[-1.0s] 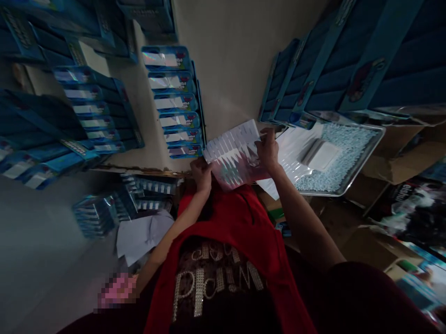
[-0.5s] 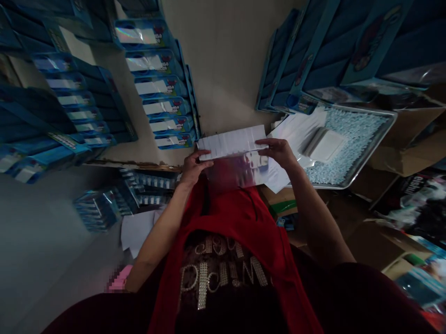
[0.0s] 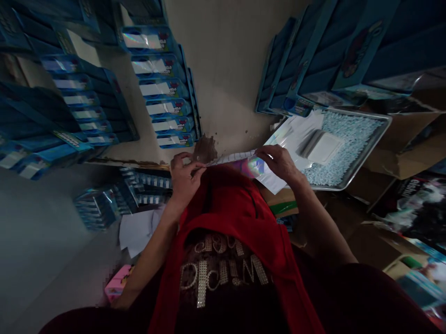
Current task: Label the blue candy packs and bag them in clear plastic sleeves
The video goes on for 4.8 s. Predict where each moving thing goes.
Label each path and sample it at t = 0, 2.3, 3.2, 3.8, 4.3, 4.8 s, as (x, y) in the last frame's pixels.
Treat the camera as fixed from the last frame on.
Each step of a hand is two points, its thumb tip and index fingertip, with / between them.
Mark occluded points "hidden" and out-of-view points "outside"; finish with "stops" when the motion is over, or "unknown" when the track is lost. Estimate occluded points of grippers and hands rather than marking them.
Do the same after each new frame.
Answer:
holographic sticker sheet: (233, 165) (242, 155) (237, 151) (235, 150) (224, 147) (224, 147)
holographic label strip: hidden hidden hidden hidden (191, 175) (166, 150)
left hand: (204, 167)/(204, 166) (214, 147)/(216, 148) (211, 146)/(210, 146) (205, 141)/(205, 144) (177, 183)/(186, 169) (152, 150)/(157, 157)
right hand: (256, 154)/(252, 156) (216, 152)/(208, 144) (218, 155)/(205, 147) (217, 164)/(219, 167) (194, 175)/(208, 174) (172, 144)/(187, 151)

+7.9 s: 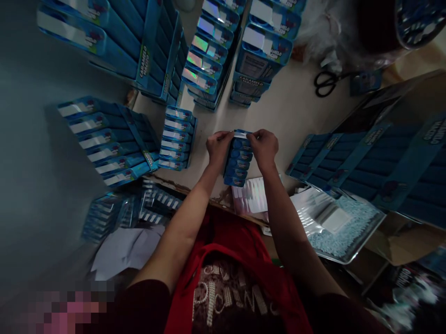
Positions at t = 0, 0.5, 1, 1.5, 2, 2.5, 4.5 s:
holographic label strip: hidden hidden hidden (260, 149) (254, 157) (250, 157) (238, 145)
left hand: (234, 131)/(232, 134) (233, 131)/(231, 134) (238, 128)/(229, 134) (250, 153)/(248, 148) (246, 154)/(244, 156) (247, 153)/(240, 159) (223, 187)/(217, 186)
right hand: (250, 134)/(251, 137) (248, 135)/(248, 138) (248, 131)/(258, 139) (292, 124)/(264, 142) (278, 138)/(252, 149) (268, 136)/(256, 150) (249, 184)/(249, 175)

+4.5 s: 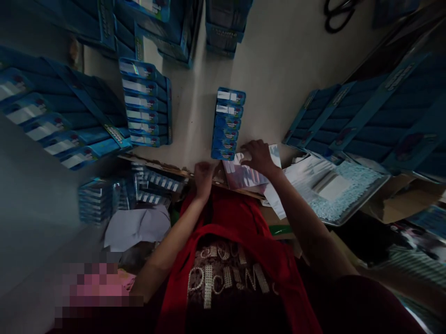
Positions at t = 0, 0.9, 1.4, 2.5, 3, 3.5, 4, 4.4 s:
holographic label strip: hidden hidden (231, 181) (221, 120) stops
holographic label strip: hidden hidden hidden (235, 141) (235, 141) (235, 146) (218, 135) (220, 132)
left hand: (213, 162)/(207, 162) (223, 165)/(225, 165) (217, 165)/(216, 166) unknown
right hand: (242, 157)/(242, 147) (239, 173)/(232, 168) (240, 183)/(245, 183) (228, 114)/(233, 122) (231, 118)/(245, 117) (239, 111)/(251, 122) (230, 133)/(241, 133) (231, 129)/(240, 128)

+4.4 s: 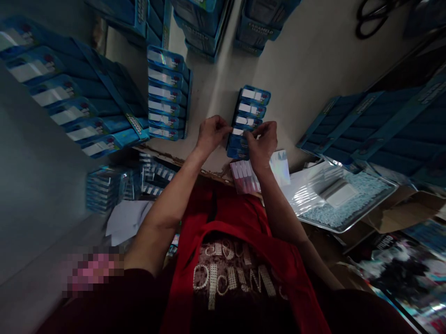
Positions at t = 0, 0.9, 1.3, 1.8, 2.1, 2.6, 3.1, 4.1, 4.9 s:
holographic label strip: hidden hidden hidden hidden hidden (246, 183) (253, 181) (235, 143) (236, 140)
left hand: (231, 129)/(225, 129) (244, 168)/(244, 167) (239, 166)/(239, 168) (239, 166)/(240, 165) (237, 165)/(238, 165) (237, 164)/(236, 160) (244, 169)/(250, 174) (227, 139)/(226, 141) (228, 135)/(221, 133)
right hand: (250, 130)/(260, 130) (259, 166)/(255, 156) (253, 174)/(246, 164) (247, 172)/(247, 159) (248, 173)/(244, 162) (256, 181)/(257, 183) (265, 186)/(267, 187) (244, 142)/(245, 147) (243, 139)/(256, 141)

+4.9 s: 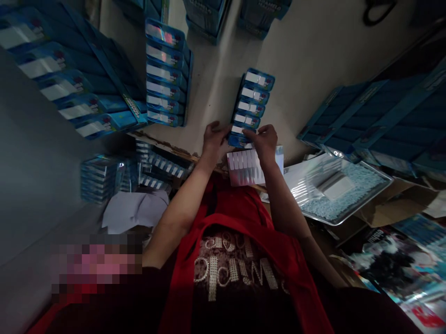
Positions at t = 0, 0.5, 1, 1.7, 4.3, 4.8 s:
tall stack of blue candy packs: (418, 125) (418, 125) (418, 125) (418, 125) (257, 105) (260, 99)
holographic label strip: (248, 146) (249, 155) (236, 148) (234, 141) hidden hidden
left hand: (229, 125)/(222, 123) (247, 155)/(243, 155) (228, 145)/(225, 148) (225, 137)/(222, 140) (273, 129)/(275, 104) (241, 157)/(238, 149)
right hand: (245, 128)/(258, 131) (251, 128)/(258, 139) (245, 145)/(258, 145) (243, 137)/(253, 142) (288, 123)/(267, 94) (259, 156)/(257, 143)

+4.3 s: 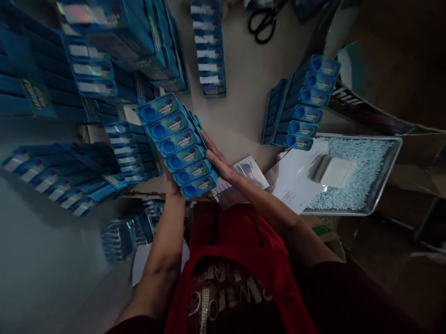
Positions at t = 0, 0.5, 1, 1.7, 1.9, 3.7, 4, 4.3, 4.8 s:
holographic sticker sheet: (240, 181) (237, 184) (240, 181) (238, 188) (239, 187) (225, 189) stops
holographic label strip: hidden hidden hidden hidden hidden (161, 124) (159, 113) (164, 112) (138, 117)
holographic label strip: hidden hidden hidden hidden hidden hidden (196, 127) (198, 125) (159, 118)
left hand: (222, 149)/(214, 130) (217, 180)/(213, 175) (225, 176)/(227, 177) (225, 178)/(228, 180) (223, 177)/(226, 180) (146, 124)/(150, 132) (147, 114)/(148, 120) (155, 115)/(156, 121) (146, 123)/(158, 123)
right hand: (202, 151)/(193, 131) (235, 173)/(229, 162) (233, 176)/(227, 169) (237, 182)/(229, 173) (236, 182)/(227, 173) unknown

